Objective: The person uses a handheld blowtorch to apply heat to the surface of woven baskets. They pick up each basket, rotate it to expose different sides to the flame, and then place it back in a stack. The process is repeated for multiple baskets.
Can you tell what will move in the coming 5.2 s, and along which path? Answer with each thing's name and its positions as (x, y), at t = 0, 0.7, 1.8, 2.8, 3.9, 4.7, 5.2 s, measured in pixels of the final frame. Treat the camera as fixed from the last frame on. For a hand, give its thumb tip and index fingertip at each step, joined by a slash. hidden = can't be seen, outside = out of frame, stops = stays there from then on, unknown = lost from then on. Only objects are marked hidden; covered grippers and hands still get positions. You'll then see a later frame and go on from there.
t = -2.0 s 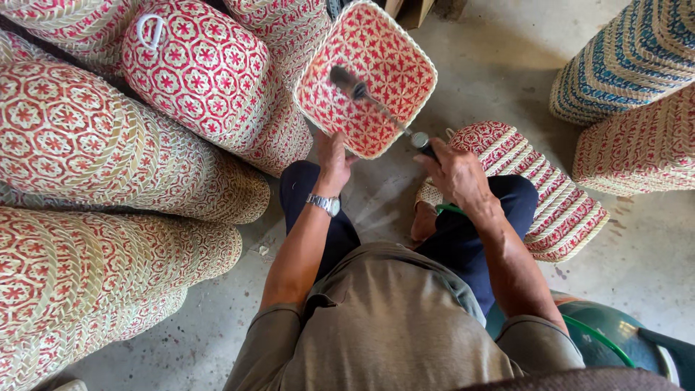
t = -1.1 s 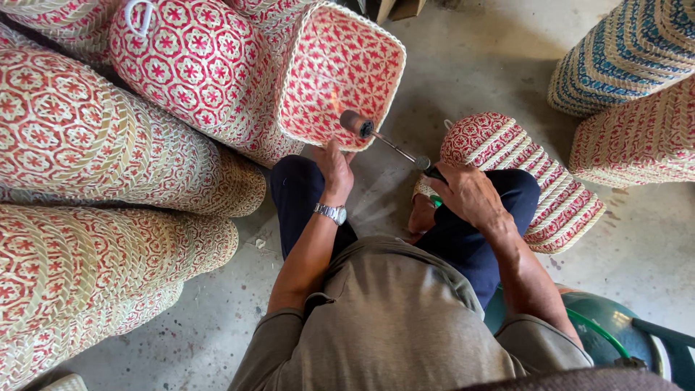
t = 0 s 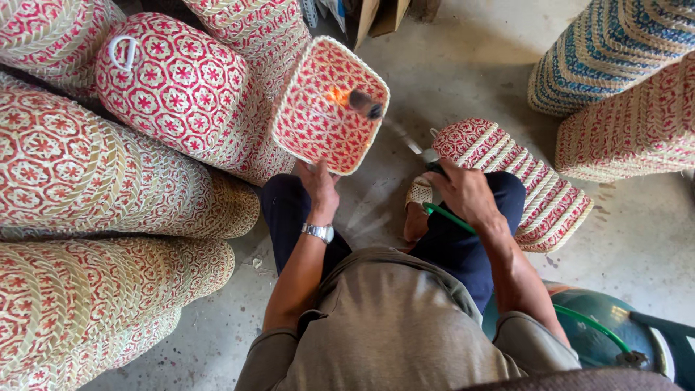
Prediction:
handheld gas blowtorch: (406, 139) (429, 109) (437, 116) (403, 130) (412, 101) (422, 94) (432, 124)
red patterned woven basket: (330, 105) (344, 105) (338, 110) (364, 94) (347, 100) (332, 80) (311, 73)
left hand: (323, 157)/(302, 146) (307, 128)/(306, 117) (288, 94)/(287, 76) (346, 140)/(324, 129) (335, 161)/(341, 153) (320, 144)/(321, 137) (318, 127)/(312, 121)
right hand: (429, 176)/(438, 171) (448, 158)/(452, 168) (473, 161)/(476, 184) (420, 165)/(427, 159) (435, 140)/(441, 139) (446, 127)/(456, 125) (479, 155)/(492, 176)

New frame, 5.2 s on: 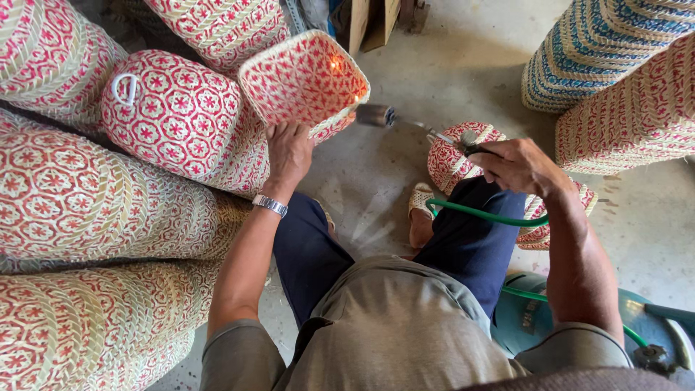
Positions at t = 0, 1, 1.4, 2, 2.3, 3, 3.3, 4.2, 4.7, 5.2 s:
handheld gas blowtorch: (426, 129) (447, 128) (429, 125) (409, 126) (437, 81) (476, 85) (412, 85) (378, 123) (417, 124) (435, 73)
red patterned woven basket: (304, 87) (311, 77) (330, 82) (364, 62) (368, 77) (321, 46) (338, 61) (332, 67) (331, 54) (328, 73)
left hand: (314, 139)/(308, 134) (282, 114)/(291, 101) (333, 132)/(332, 121) (332, 136)/(336, 128) (337, 147)/(344, 134) (320, 128)/(323, 115) (331, 142)/(333, 133) (324, 145)/(327, 133) (294, 129)/(297, 117) (298, 149)/(301, 141)
right hand: (474, 157)/(490, 176) (485, 157)/(498, 182) (473, 159)/(483, 175) (443, 157)/(443, 149) (459, 127)/(463, 131) (482, 140)/(475, 154) (438, 134)/(441, 128) (421, 160)/(426, 152) (461, 156)/(465, 154) (467, 128)/(469, 150)

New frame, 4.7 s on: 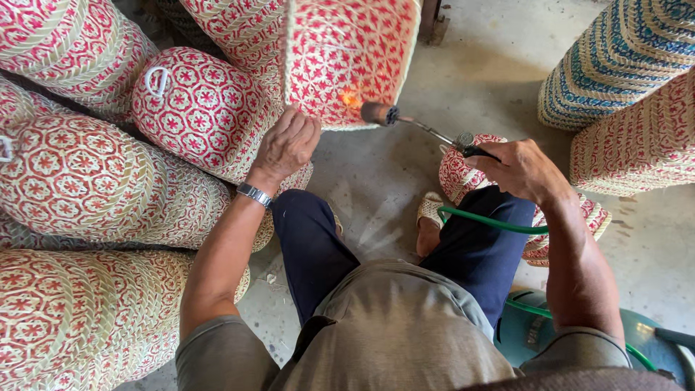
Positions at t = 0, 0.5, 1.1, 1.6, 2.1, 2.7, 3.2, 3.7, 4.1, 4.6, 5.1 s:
handheld gas blowtorch: (430, 130) (450, 81) (496, 85) (493, 91) (467, 93) (488, 64) (472, 59) (462, 58) (510, 84) (464, 89) (396, 118)
red patterned woven basket: (350, 61) (346, 78) (316, 63) (301, 55) (304, 40) (323, 49) (388, 130) (383, 145) (328, 94) (312, 79) (317, 77)
left hand: (310, 131)/(314, 119) (313, 150)/(316, 142) (314, 140)/(313, 131) (305, 127)/(302, 118) (298, 116)/(294, 113) (351, 142)/(350, 133) (401, 182)/(378, 144) (323, 154)/(327, 137) (274, 132)/(289, 123) (287, 132)/(280, 120) (308, 141)/(278, 129)
right hand: (472, 162)/(477, 161) (479, 135)/(481, 157) (500, 142)/(492, 159) (497, 147)/(489, 161) (488, 153)/(488, 165) (450, 123)/(456, 134) (449, 114)/(457, 118) (454, 90)/(458, 101) (499, 112)/(492, 131) (470, 134)/(464, 137) (419, 166)/(431, 169)

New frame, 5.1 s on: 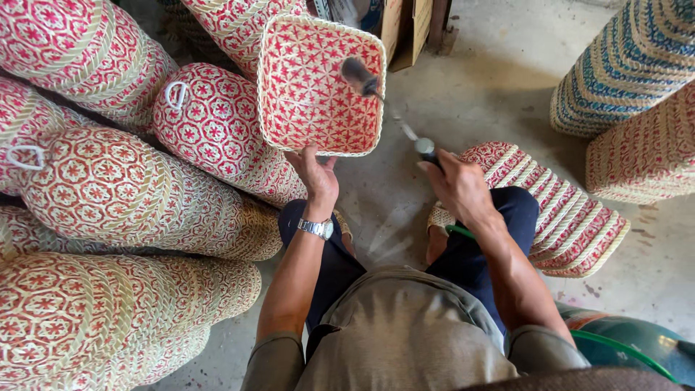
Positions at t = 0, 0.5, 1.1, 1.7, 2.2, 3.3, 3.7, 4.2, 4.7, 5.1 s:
handheld gas blowtorch: (400, 122) (419, 98) (511, 96) (499, 104) (494, 112) (497, 113) (451, 128) (485, 87) (481, 55) (471, 48)
red patterned woven basket: (321, 86) (331, 85) (122, 97) (186, 112) (199, 112) (205, 122) (205, 122) (205, 122) (205, 122) hidden
left hand: (315, 147)/(286, 137) (314, 145)/(305, 127) (117, 123)/(69, 124) (210, 168)/(217, 140) (191, 84)/(122, 85) (177, 91)/(148, 83) (410, 185)/(411, 169) (411, 188)/(409, 184) (463, 168)/(454, 162) (474, 160)/(461, 155)
right hand: (424, 168)/(437, 171) (440, 155)/(443, 158) (504, 154)/(493, 172) (494, 161)/(485, 177) (491, 167)/(482, 177) (482, 180)/(479, 185) (441, 189)/(455, 175) (473, 133)/(484, 124) (467, 95)/(481, 95) (464, 95)/(476, 89)

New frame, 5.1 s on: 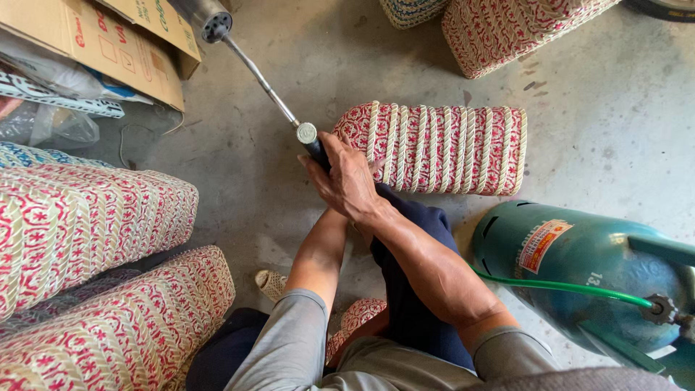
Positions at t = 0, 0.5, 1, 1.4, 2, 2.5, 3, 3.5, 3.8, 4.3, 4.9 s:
handheld gas blowtorch: (266, 87) (265, 82) (262, 92) (253, 95) (254, 92) (255, 89) (261, 91) (256, 102) (260, 93) (264, 94) (316, 129)
stack of nested red woven baskets: (432, 149) (432, 149) (432, 149) (412, 133) (370, 127) (375, 121) (358, 67) (358, 66) (334, 64) (318, 111) (290, 215)
left hand: (368, 152)/(351, 145) (352, 160)/(324, 150) (324, 152)/(311, 141) (378, 146)/(356, 112) (334, 136)/(300, 106) (341, 137)/(324, 136) (305, 117)/(303, 111) (329, 162)/(335, 156) (292, 133)/(294, 131) (276, 172)/(275, 167) (271, 227)/(269, 220)
right hand: (304, 161)/(314, 139) (306, 155)/(317, 133) (305, 162)/(314, 144) (299, 161)/(308, 138) (303, 157)/(308, 126) (302, 156)/(313, 139) (305, 156)/(310, 140) (300, 167)/(310, 146) (306, 162)/(313, 144) (304, 156)/(315, 142) (327, 184)/(341, 184)

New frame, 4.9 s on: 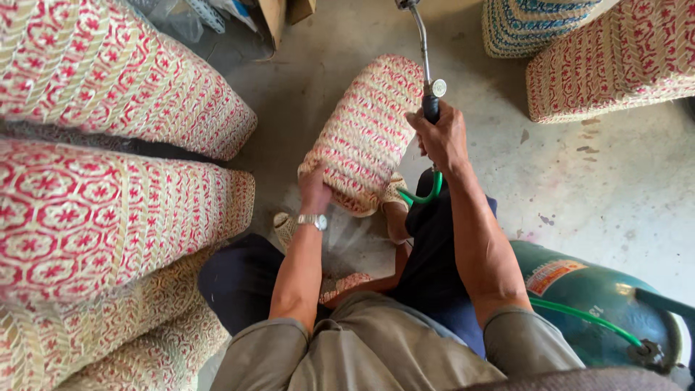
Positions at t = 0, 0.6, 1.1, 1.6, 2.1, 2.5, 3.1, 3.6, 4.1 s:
handheld gas blowtorch: (425, 60) (410, 89) (413, 112) (382, 124) (369, 137) (400, 135) (388, 194) (414, 186) (415, 186)
stack of nested red woven baskets: (364, 133) (353, 221) (341, 275) (365, 356) (359, 358) outside stops
red patterned woven basket: hidden (276, 159) (274, 159) (295, 197) (284, 206) (225, 175) (208, 158) (199, 162) (175, 122)
left hand: (323, 162)/(322, 156) (320, 147)/(303, 161) (329, 160)/(316, 146) (354, 190)/(334, 158) (310, 195)/(282, 164) (205, 196)/(211, 199) (130, 194)/(161, 202) (75, 211)/(118, 184) (73, 206)/(82, 150)
right hand: (409, 114)/(419, 122) (402, 149)/(414, 152) (403, 178)/(411, 181) (367, 179)/(381, 180) (364, 183)/(375, 182) (404, 188)/(407, 189) (433, 250)/(444, 244) (464, 247)/(473, 252) (466, 248)/(475, 254)

